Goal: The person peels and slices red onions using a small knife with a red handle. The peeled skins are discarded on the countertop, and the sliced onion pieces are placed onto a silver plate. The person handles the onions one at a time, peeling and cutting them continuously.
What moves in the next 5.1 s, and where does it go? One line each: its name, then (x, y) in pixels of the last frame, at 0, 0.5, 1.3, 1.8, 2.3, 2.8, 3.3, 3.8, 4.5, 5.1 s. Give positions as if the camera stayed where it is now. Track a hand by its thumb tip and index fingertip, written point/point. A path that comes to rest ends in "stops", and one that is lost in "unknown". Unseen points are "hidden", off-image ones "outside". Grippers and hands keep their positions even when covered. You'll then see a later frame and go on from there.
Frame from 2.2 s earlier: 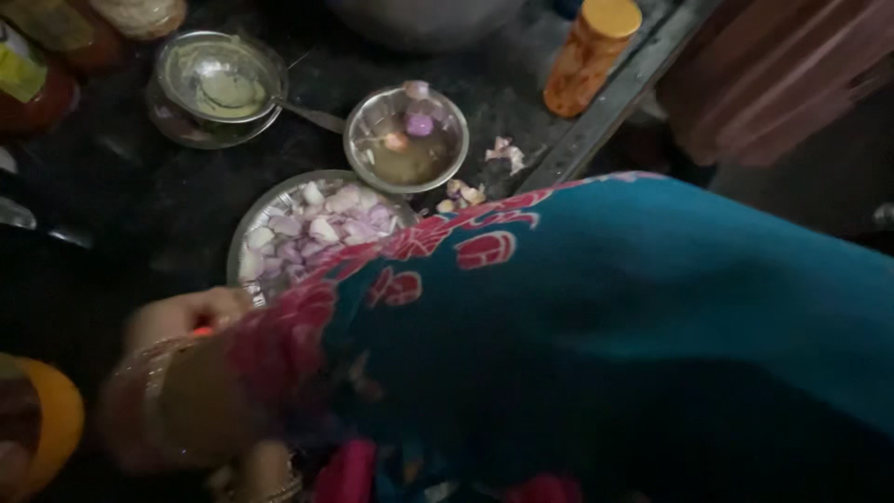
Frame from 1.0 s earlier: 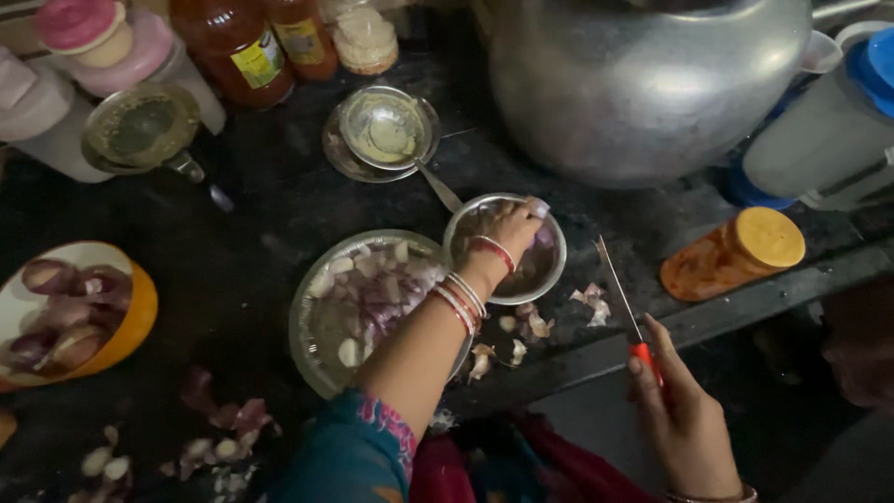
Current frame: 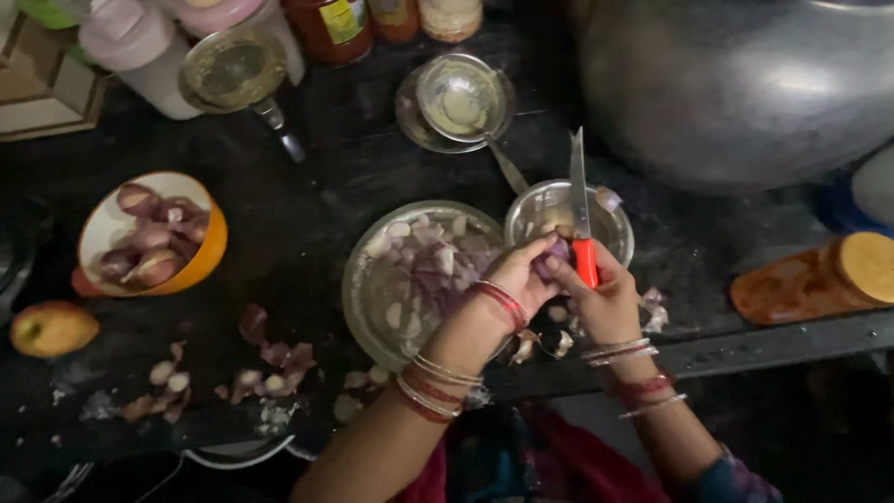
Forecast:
small knife with red handle: (583, 226) (543, 236) (410, 331) (460, 300) (414, 340) (408, 338) (421, 338) (412, 333) (411, 323) (401, 318)
purple onion: (552, 256) (480, 265) (181, 305) (281, 321) (312, 308) (306, 303) (307, 301) (303, 302) (302, 299) (294, 301)
left hand: (546, 235)/(554, 231) (504, 237)/(525, 247) (275, 279)/(293, 293) (384, 329)/(389, 305) (394, 326)/(403, 300) (393, 323)/(401, 298) (395, 321)/(399, 297) (383, 334)/(397, 296) (388, 316)/(397, 295) (382, 312)/(395, 290)
right hand: (557, 263)/(561, 237) (518, 270)/(518, 253) (419, 354)/(415, 345) (444, 319)/(472, 299) (421, 393)/(423, 373) (411, 364)/(408, 337) (427, 388)/(425, 368) (420, 365)/(416, 331) (412, 353)/(415, 320) (409, 362)/(407, 326)

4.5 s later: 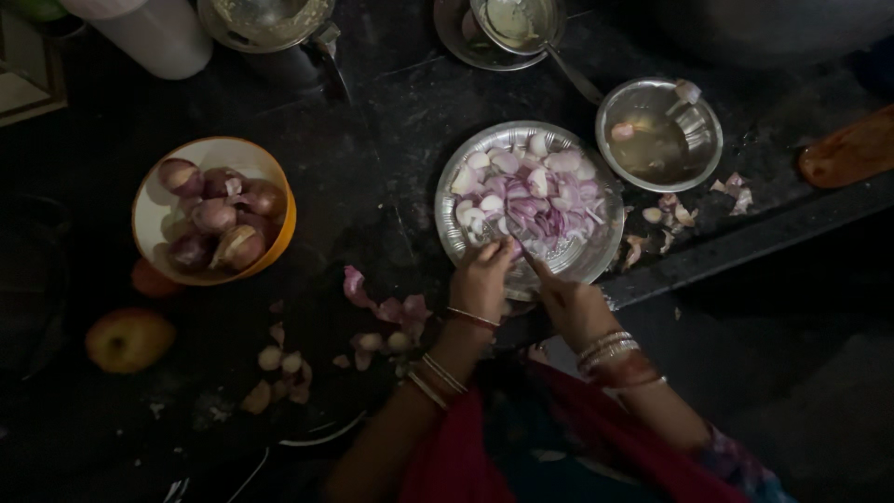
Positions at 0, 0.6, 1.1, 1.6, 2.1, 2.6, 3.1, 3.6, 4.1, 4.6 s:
small knife with red handle: (532, 264) (528, 261) (547, 280) (524, 268) (529, 293) (518, 265) (517, 257) (529, 290) (510, 251) (527, 279)
right hand: (542, 294)/(535, 261) (549, 303)/(536, 267) (564, 325)/(556, 292) (544, 315)/(534, 279) (548, 329)/(537, 297) (528, 306)/(523, 267) (527, 301)/(522, 265) (543, 328)/(537, 288) (524, 286)/(514, 252) (544, 325)/(534, 283)

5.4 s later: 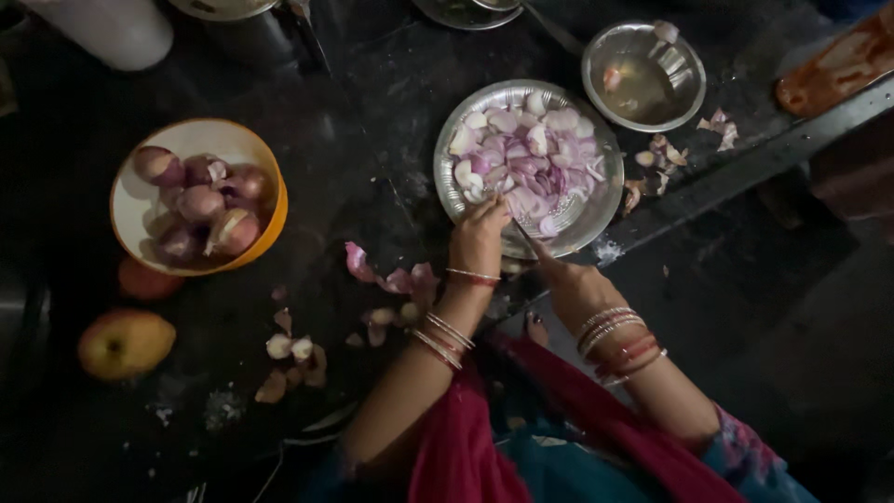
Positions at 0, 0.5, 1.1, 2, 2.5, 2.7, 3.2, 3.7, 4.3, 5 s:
small knife with red handle: (528, 240) (571, 242) (538, 238) (530, 220) (535, 227) (531, 228) (517, 217) (527, 235) (510, 215) (508, 212)
right hand: (558, 277)/(540, 234) (572, 283)/(571, 237) (558, 286)/(554, 251) (544, 268)/(542, 228) (546, 271)/(545, 232) (548, 270)/(540, 234) (534, 258)/(529, 226) (545, 279)/(539, 241) (530, 250)/(518, 219) (532, 259)/(519, 217)

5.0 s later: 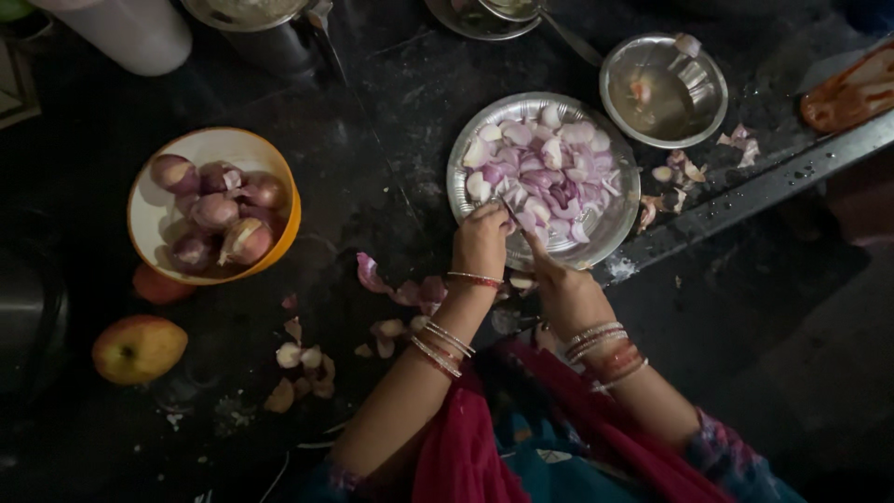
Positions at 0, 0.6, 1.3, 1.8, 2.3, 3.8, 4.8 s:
small knife with red handle: (520, 226) (556, 248) (577, 245) (586, 242) (601, 235) (572, 238) (724, 170)
purple onion: (507, 217) (515, 218) (533, 229) (535, 235) (542, 226) (541, 229) hidden
left hand: (509, 225)/(508, 217) (520, 225)/(510, 212) (536, 236)/(528, 223) (536, 231)/(529, 217) (541, 230)/(534, 218) (538, 237)/(539, 230) (566, 201)/(575, 182)
right hand: (542, 275)/(530, 232) (589, 287)/(570, 246) (605, 280)/(586, 244) (612, 271)/(589, 236) (634, 273)/(614, 241) (602, 269)/(586, 241) (726, 194)/(729, 148)

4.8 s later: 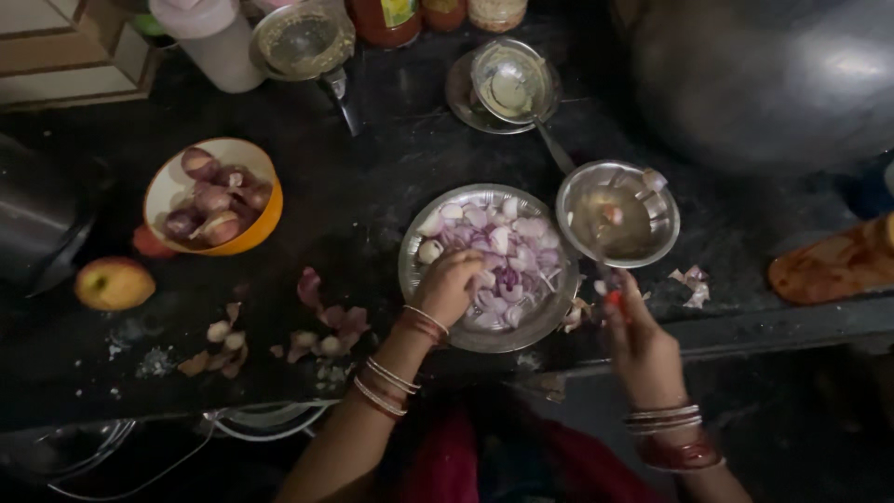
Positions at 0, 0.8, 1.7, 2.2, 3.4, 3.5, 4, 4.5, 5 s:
small knife with red handle: (610, 288) (640, 277) (816, 379) (808, 377) (700, 236) (693, 243) (680, 272) (698, 296) (757, 271)
small pinkish onion: (612, 214) (612, 214) (612, 214) (612, 214) (626, 255) (620, 265) (613, 267) (539, 270) (403, 312)
pile of onion slices: (497, 260) (497, 250) (493, 241) (495, 246) (481, 235) stops
left hand: (473, 272)/(486, 260) (468, 232)/(461, 215) (525, 259)/(536, 234) (541, 187)/(533, 170) (632, 265)/(632, 248) (630, 277)/(632, 251) (624, 275)/(621, 262) (533, 256)/(546, 256) (417, 299)/(414, 296)
right hand: (606, 310)/(621, 270) (623, 285)/(615, 280) (832, 349)/(816, 330) (821, 348)/(807, 327) (650, 260)/(643, 247) (647, 268)/(642, 256) (641, 288)/(643, 278) (660, 307)/(664, 297) (733, 296)/(758, 299)

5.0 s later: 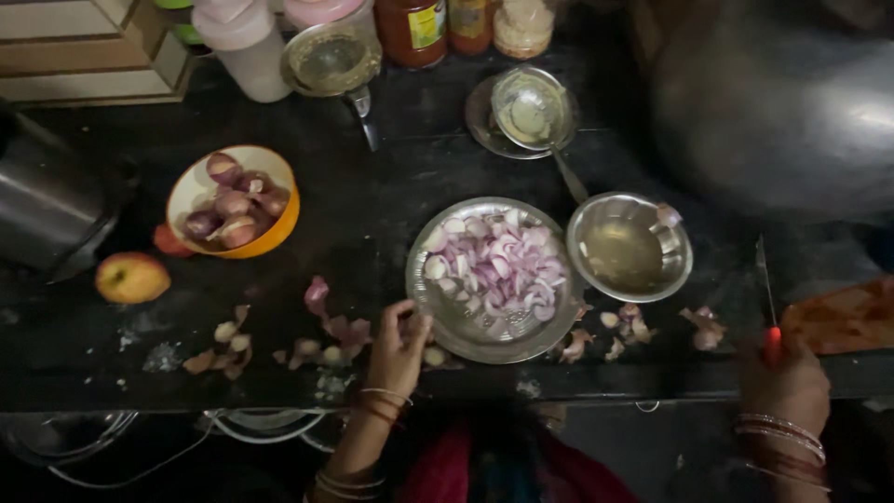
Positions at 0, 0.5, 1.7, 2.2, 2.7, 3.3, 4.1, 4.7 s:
small knife with red handle: (771, 316) (532, 326) (510, 343) (502, 307) (483, 323) (489, 329) (477, 321) (483, 336)
small pinkish onion: (411, 324) (453, 352) (475, 306) (474, 302) (467, 297) (466, 294) stops
left hand: (425, 314)/(423, 310) (460, 362)/(455, 345) (480, 316)/(481, 295) (469, 307)/(466, 293) (459, 299)/(470, 288) (451, 302)/(464, 286) stops
right hand: (745, 339)/(771, 345) (563, 334)/(544, 313) (542, 366)/(532, 342) (516, 348)/(513, 318) (498, 363)/(493, 335) (506, 381)/(497, 338) (485, 364)/(483, 326) (501, 384)/(495, 351)

